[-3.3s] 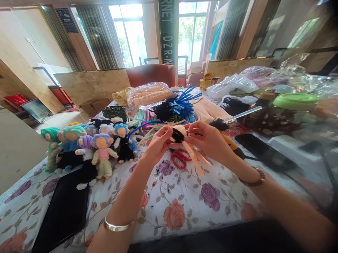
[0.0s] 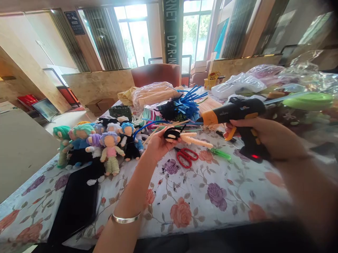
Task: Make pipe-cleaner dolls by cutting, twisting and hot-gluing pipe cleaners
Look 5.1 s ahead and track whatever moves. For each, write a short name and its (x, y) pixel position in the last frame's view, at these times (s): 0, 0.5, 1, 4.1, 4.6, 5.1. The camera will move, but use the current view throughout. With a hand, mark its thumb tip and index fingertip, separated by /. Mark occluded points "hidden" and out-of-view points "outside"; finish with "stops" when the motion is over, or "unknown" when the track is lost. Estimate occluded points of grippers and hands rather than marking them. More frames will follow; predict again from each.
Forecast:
peach pipe-cleaner doll with black hair: (184, 138) (186, 146) (187, 148) (185, 148) (177, 136) (187, 142)
black and orange hot glue gun: (238, 116) (220, 127) hidden (242, 116) (231, 123) (222, 128)
left hand: (166, 128)/(174, 128) (172, 128)/(181, 137) (173, 129)/(183, 137) (169, 126)/(178, 135) (157, 126)/(169, 130) (168, 125)/(177, 132)
right hand: (230, 125)/(229, 128) (211, 135)/(214, 135) unknown

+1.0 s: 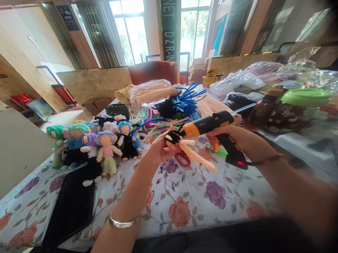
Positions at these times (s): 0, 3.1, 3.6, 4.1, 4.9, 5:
peach pipe-cleaner doll with black hair: (185, 146) (183, 146) (175, 135) (186, 140) (190, 146) (190, 146)
black and orange hot glue gun: hidden (242, 113) (230, 120) (220, 125) stops
left hand: (171, 127)/(181, 136) (167, 124)/(176, 133) (155, 125)/(167, 128) (165, 123)/(175, 130) (173, 123)/(181, 133) (173, 123)/(181, 134)

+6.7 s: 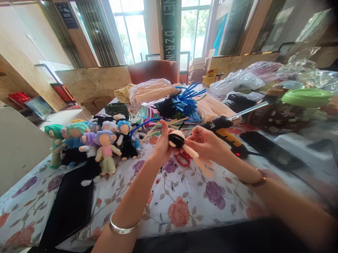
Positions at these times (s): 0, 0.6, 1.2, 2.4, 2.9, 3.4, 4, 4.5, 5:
peach pipe-cleaner doll with black hair: (188, 149) (189, 142) (187, 142) (188, 146) (189, 149) stops
left hand: (162, 118)/(177, 134) (179, 121)/(184, 119) (190, 133)/(179, 116) (191, 136)/(184, 123) (192, 141)/(187, 124) stops
right hand: (184, 141)/(195, 139) (188, 132)/(199, 135) (188, 133)/(199, 135) (196, 126)/(194, 127) (195, 130)/(193, 135) (196, 129)/(195, 132) (195, 131)/(191, 134) (195, 134)/(191, 136) (195, 134)/(191, 137)

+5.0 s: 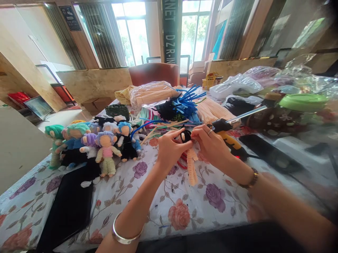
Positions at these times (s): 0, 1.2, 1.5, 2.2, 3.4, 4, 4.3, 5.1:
peach pipe-cleaner doll with black hair: (190, 152) (181, 148) (181, 148) (183, 148) (175, 143) (172, 148) (175, 158) (175, 158)
left hand: (191, 142)/(186, 128) (185, 137)/(179, 126) (185, 137)/(179, 125) (190, 140)/(187, 122) (179, 132)/(174, 122) (171, 135)/(167, 130) (179, 129)/(176, 127) (190, 138)/(192, 139)
right hand: (196, 136)/(192, 139) (196, 132)/(194, 137) (197, 130)/(195, 136) (196, 131)/(194, 132) (196, 130)/(200, 130) (196, 129)/(197, 130) (195, 128)/(193, 133) (191, 136)/(190, 141)

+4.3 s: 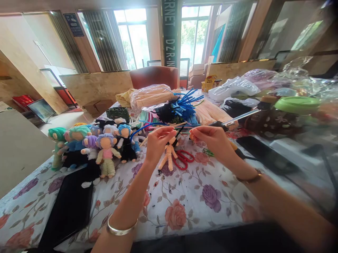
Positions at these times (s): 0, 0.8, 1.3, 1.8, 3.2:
left hand: (176, 132)/(174, 130) (186, 140)/(188, 141) (187, 140)/(187, 141) (187, 139)/(185, 138) (151, 121)/(153, 121)
right hand: (191, 130)/(190, 135) (188, 139)/(187, 143) (189, 143)/(189, 150) (194, 130)/(192, 140) (190, 135)/(190, 135)

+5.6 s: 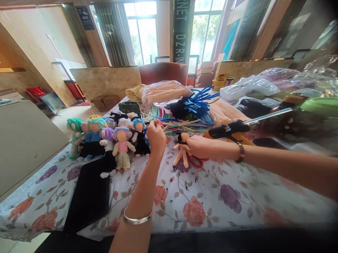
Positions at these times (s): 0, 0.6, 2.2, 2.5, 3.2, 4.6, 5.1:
peach pipe-cleaner doll with black hair: (183, 148) (187, 142) (210, 144) (211, 145) (212, 147) (216, 146) (216, 146)
left hand: (158, 119)/(164, 125) (166, 125)/(164, 120) (210, 138)/(200, 115) (211, 139)/(202, 116) (210, 143)/(203, 120) (212, 137)/(203, 118) (213, 138)/(203, 118)
right hand: (180, 143)/(189, 149) (186, 143)/(191, 148) (210, 136)/(212, 123) (209, 138)/(205, 124) (208, 142)/(206, 127) (210, 138)/(206, 128) (210, 139)/(207, 129)

